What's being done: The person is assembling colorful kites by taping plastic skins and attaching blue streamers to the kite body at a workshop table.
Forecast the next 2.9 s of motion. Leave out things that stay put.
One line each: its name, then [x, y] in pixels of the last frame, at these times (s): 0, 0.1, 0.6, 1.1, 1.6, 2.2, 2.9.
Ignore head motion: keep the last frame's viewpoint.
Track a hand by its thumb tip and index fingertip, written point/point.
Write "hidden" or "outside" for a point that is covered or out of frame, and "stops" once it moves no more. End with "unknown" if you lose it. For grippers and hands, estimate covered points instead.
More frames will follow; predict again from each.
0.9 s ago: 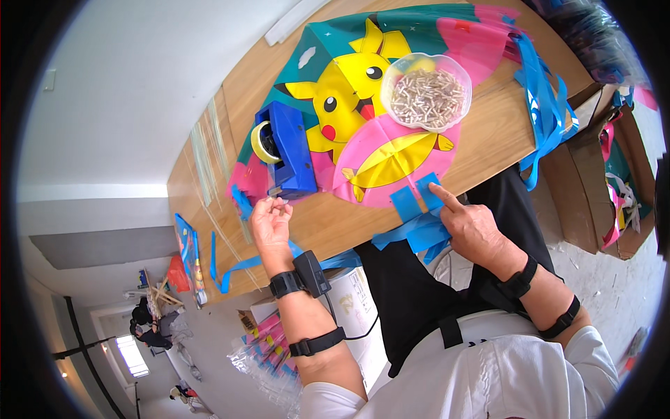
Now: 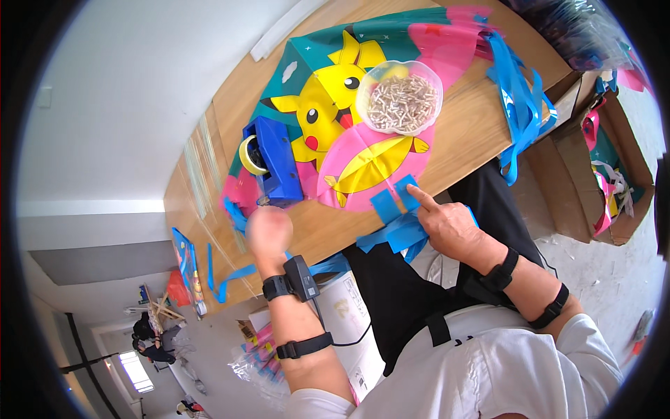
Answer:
piece of clear tape: hidden [268, 202] [295, 204] [387, 183] [395, 183] stops
left hand: [263, 205]/[266, 210] [264, 204]/[267, 209] [290, 207]/[294, 206] [381, 183]/[387, 185] [387, 181]/[392, 184] stops
right hand: [436, 226]/[432, 219] [436, 225]/[433, 219] [435, 226]/[434, 221] [433, 226]/[432, 220] [429, 224]/[432, 221] [429, 226]/[431, 220] [426, 223]/[405, 200]

